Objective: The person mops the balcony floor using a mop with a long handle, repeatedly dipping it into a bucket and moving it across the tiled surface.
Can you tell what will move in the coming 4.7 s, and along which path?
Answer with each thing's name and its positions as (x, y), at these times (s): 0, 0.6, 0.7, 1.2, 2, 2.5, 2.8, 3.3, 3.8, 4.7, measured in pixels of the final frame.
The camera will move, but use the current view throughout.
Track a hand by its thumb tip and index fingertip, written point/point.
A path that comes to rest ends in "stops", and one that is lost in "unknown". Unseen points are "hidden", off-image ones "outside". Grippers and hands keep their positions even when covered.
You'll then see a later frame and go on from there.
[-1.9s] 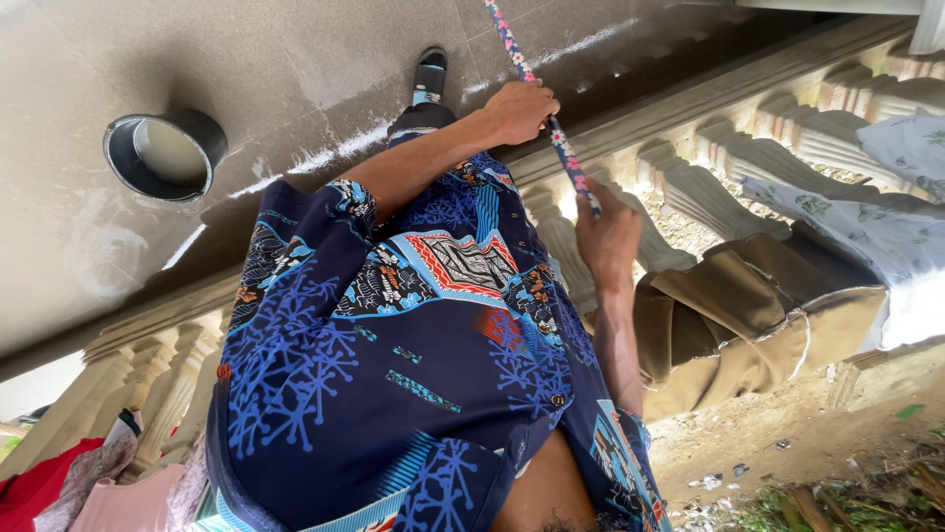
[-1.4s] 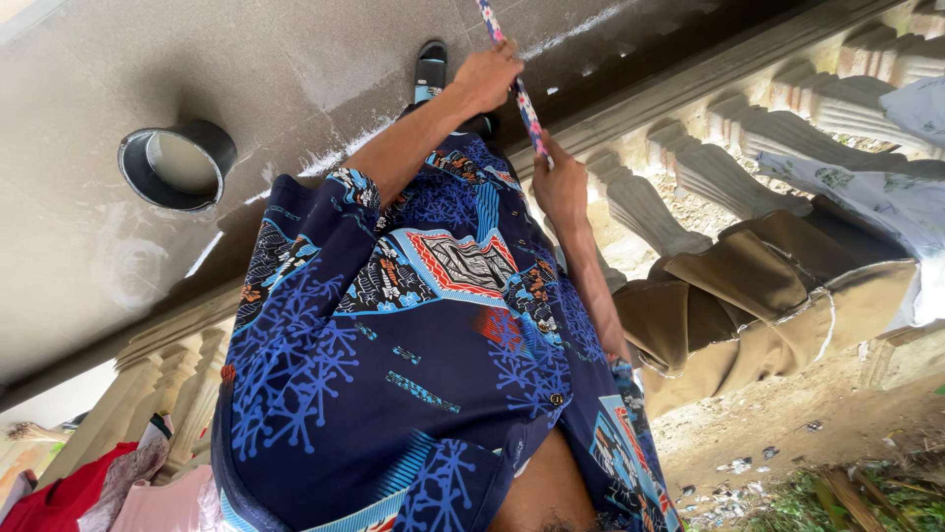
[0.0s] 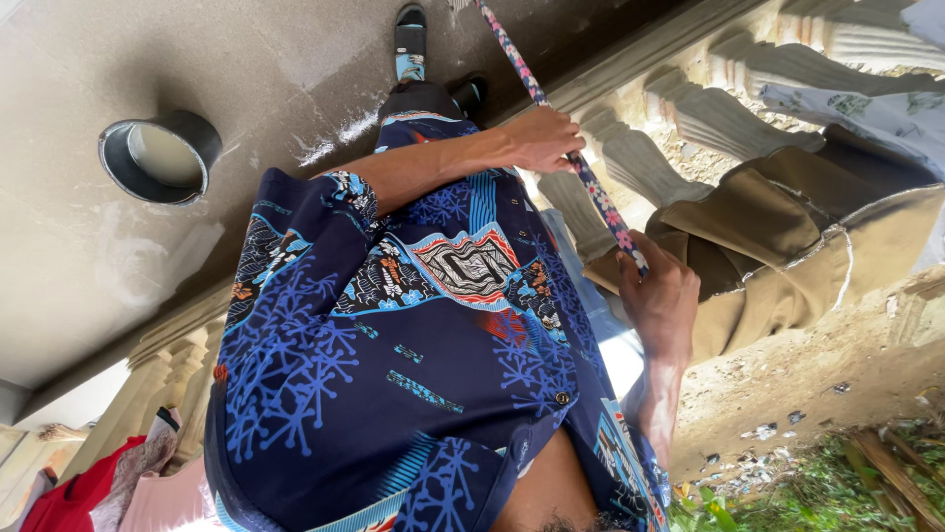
mop with floral-patterned handle: (537, 98) (537, 99) (532, 99) (551, 79) (554, 56) (547, 70) (550, 71) (544, 71) (489, 53) (503, 88)
left hand: (574, 176)/(564, 150) (580, 171)/(575, 152) (578, 167)/(574, 149) (583, 147)/(587, 132) (576, 115)/(583, 106) (576, 128)/(585, 115) (576, 129)/(585, 119) (566, 124)/(574, 112) (478, 48)/(485, 23) (532, 144)/(537, 124)
right hand: (624, 254)/(632, 231) (635, 255)/(639, 230) (646, 253)/(649, 231) (625, 240)/(631, 219) (626, 211)/(631, 192) (626, 210)/(635, 190) (625, 209)/(636, 190) (616, 209)/(629, 181) (515, 125)/(522, 99) (570, 205)/(572, 192)

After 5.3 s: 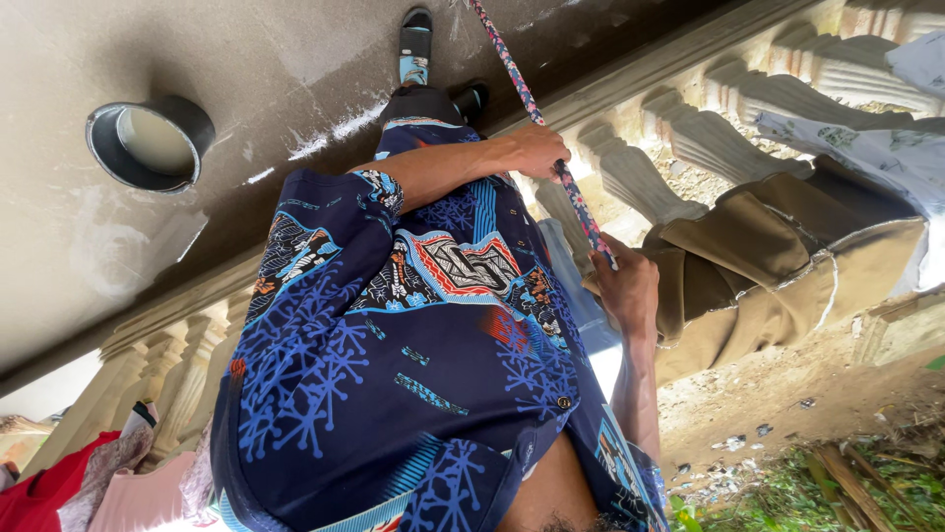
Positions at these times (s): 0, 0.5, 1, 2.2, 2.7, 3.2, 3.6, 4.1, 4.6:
mop with floral-patterned handle: (537, 118) (522, 84) (497, 53) (533, 113) (512, 64) (502, 28) (516, 68) (525, 108) (508, 67)
left hand: (556, 183)/(556, 167) (537, 136)/(538, 125) (485, 48)/(486, 9) (548, 179)/(544, 166) (520, 121)/(523, 106) (499, 39)/outside (543, 128)/(537, 84) (548, 183)/(541, 154) (524, 134)/(528, 89)
right hand: (593, 251)/(605, 231) (573, 209)/(581, 191) (517, 119)/(520, 94) (583, 256)/(593, 235) (561, 198)/(568, 179) (529, 100)/(528, 74) (584, 192)/(584, 166) (577, 248)/(584, 221) (554, 199)/(561, 176)

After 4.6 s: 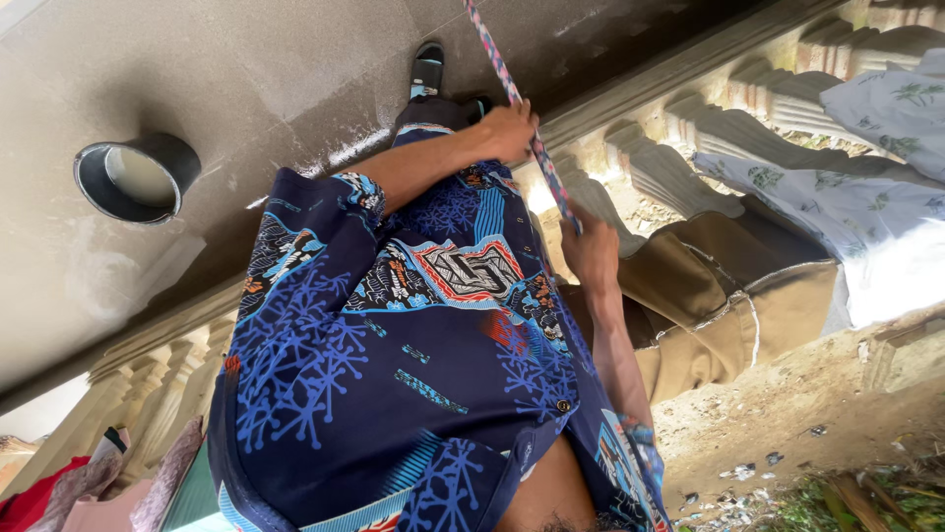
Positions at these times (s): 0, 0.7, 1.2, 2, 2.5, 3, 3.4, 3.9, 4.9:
mop with floral-patterned handle: (514, 96) (509, 89) (545, 136) (508, 68) (507, 75) (529, 128) (536, 125) (518, 133) (488, 48)
left hand: (529, 156)/(532, 114) (509, 101)/(497, 45) (563, 198)/(559, 164) (501, 71)/(501, 24) (514, 96)/(502, 63) (566, 200)/(558, 179) (568, 196)/(565, 176) (557, 198)/(553, 180) (488, 51)/outside
right hand: (564, 221)/(570, 198) (541, 163)/(540, 134) (597, 270)/(605, 245) (533, 142)/(534, 115) (551, 156)/(545, 125) (607, 268)/(612, 241) (614, 267)/(620, 250) (607, 271)/(613, 253) (508, 103)/(506, 77)

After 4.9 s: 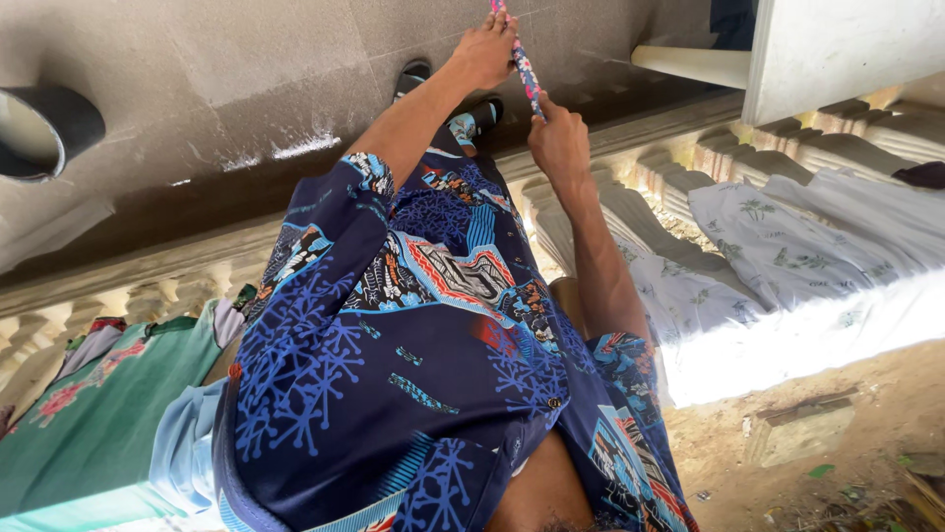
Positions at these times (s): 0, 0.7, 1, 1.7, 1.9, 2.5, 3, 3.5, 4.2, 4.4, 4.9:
mop with floral-patterned handle: (521, 62) (538, 143) (534, 143) (531, 71) (537, 83) (558, 147) (554, 108) (583, 54) (604, 86) (606, 117) (607, 135)
left hand: (513, 67)/(510, 15) (563, 211)/(554, 189) (556, 205)/(549, 181) (513, 62)/(521, 19) (523, 82)/(526, 32) (572, 209)/(566, 189) (563, 171)/(571, 137) (578, 75)/(574, 18) (632, 166)/(622, 135) (631, 191)/(634, 163) (625, 193)/(628, 183)
right hand: (537, 115)/(540, 91) (597, 268)/(600, 244) (588, 268)/(593, 248) (541, 125)/(545, 100) (551, 141)/(554, 115) (600, 278)/(605, 255) (594, 237)/(597, 219) (595, 103)/(598, 77) (674, 200)/(670, 171) (677, 236)/(673, 208) (667, 255)/(664, 229)

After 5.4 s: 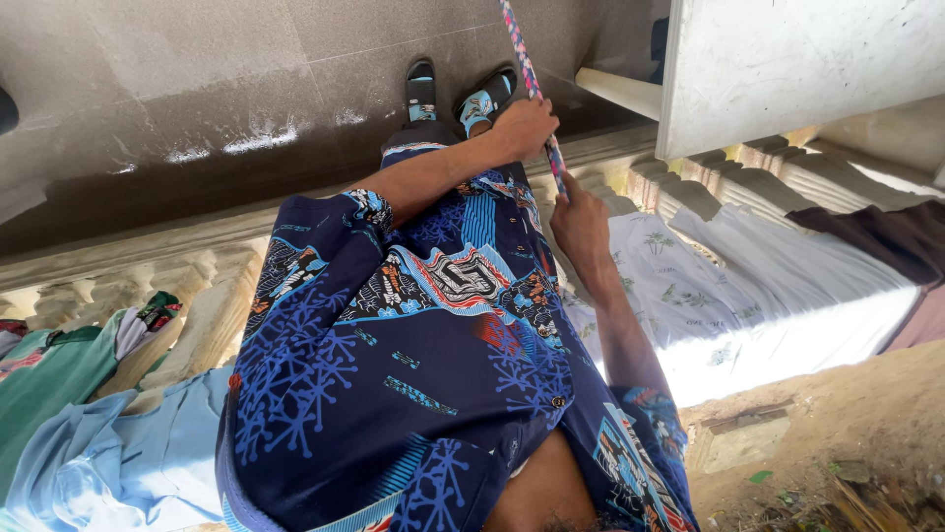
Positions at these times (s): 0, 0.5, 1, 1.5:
mop with floral-patterned handle: (534, 92) (516, 57) (526, 68) (534, 138)
left hand: (545, 146)/(543, 130) (514, 74)/(516, 31) (547, 123)/(542, 107) (565, 210)/(563, 193)
right hand: (560, 196)/(562, 171) (519, 120)/(527, 94) (576, 171)/(569, 145) (601, 263)/(596, 231)

